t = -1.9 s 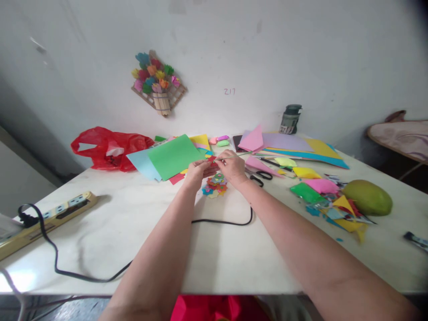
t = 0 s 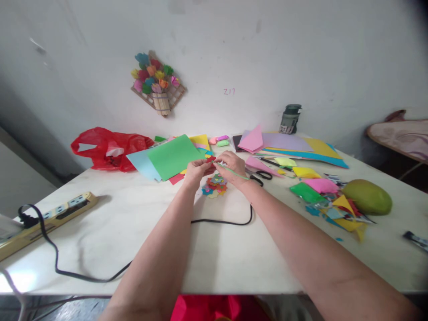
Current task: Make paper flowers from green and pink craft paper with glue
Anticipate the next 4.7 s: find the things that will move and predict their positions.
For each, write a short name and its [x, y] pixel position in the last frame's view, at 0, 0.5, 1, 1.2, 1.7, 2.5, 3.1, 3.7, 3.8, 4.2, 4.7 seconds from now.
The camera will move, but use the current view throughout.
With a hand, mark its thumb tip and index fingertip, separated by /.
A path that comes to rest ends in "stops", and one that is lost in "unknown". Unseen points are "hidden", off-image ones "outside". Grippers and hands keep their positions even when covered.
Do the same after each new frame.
red paper flower with green stem: [219, 164] [219, 161] [219, 161] [218, 161] [219, 163] [218, 160] [220, 170] [218, 168] [218, 166] [212, 153] [208, 164]
left hand: [213, 163]/[214, 163] [216, 163]/[215, 164] [216, 164]/[215, 163] [216, 165]/[214, 163] [214, 165]/[214, 163] [209, 162]/[210, 159] [211, 162]/[211, 155] [210, 161]/[211, 160] [212, 163]/[212, 163] stops
right hand: [216, 163]/[215, 163] [217, 162]/[215, 164] [216, 162]/[214, 163] [216, 162]/[214, 164] [216, 162]/[212, 164] [217, 159]/[216, 160] [216, 165]/[213, 166] [215, 163]/[213, 164] [219, 157]/[214, 160] [230, 149]/[230, 151] [234, 173]/[232, 163]

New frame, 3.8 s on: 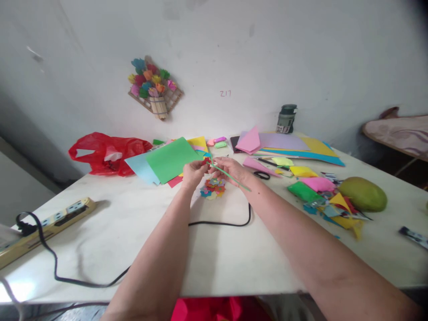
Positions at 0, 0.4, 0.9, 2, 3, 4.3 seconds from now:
red paper flower with green stem: [216, 168] [210, 155] [206, 166] [197, 160] stops
white corded hot glue gun: hidden [229, 168] [224, 166] [235, 144] [230, 151] [227, 153]
left hand: [209, 164]/[210, 165] [208, 168]/[210, 169] [205, 169]/[208, 167] [199, 167]/[198, 159] [200, 164]/[203, 163] [203, 167]/[203, 159]
right hand: [216, 159]/[212, 162] [227, 151]/[227, 152] [232, 174]/[229, 164] [230, 157]/[234, 158] [228, 164]/[232, 168] [223, 165]/[226, 164]

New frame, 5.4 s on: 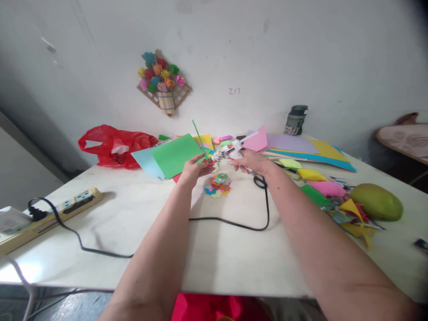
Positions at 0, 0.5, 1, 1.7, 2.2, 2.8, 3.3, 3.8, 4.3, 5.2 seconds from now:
red paper flower with green stem: [205, 153] [205, 153] [205, 153] [204, 154] [201, 153] [206, 152] [211, 153] [216, 155] [223, 161] [224, 161]
white corded hot glue gun: [234, 151] [234, 151] [234, 150] [234, 150] [241, 144] [231, 164] [229, 164] [229, 166] hidden hidden
left hand: [210, 164]/[205, 154] [210, 163]/[205, 154] [210, 164]/[205, 154] [209, 164]/[203, 154] [206, 161]/[199, 152] [211, 164]/[205, 152] [215, 166]/[210, 153] [220, 168]/[214, 154] stops
right hand: [229, 163]/[232, 163] [229, 163]/[233, 163] [229, 163]/[233, 163] [229, 163]/[233, 162] [235, 157]/[238, 156] [240, 169]/[236, 159] [238, 169]/[232, 160] [224, 160]/[222, 160] [222, 165]/[222, 165] [221, 165]/[219, 165]

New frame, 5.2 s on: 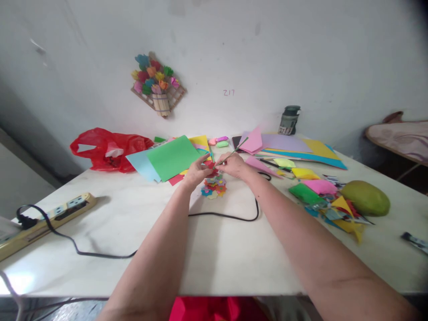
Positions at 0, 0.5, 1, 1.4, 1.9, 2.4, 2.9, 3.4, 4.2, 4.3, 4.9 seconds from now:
left hand: [217, 170]/[210, 155] [215, 171]/[209, 155] [214, 172]/[210, 153] [215, 171]/[210, 152] [210, 166]/[202, 151] [188, 152]/[185, 150] [210, 163]/[203, 175] [202, 157]/[202, 166] [212, 164]/[213, 167] stops

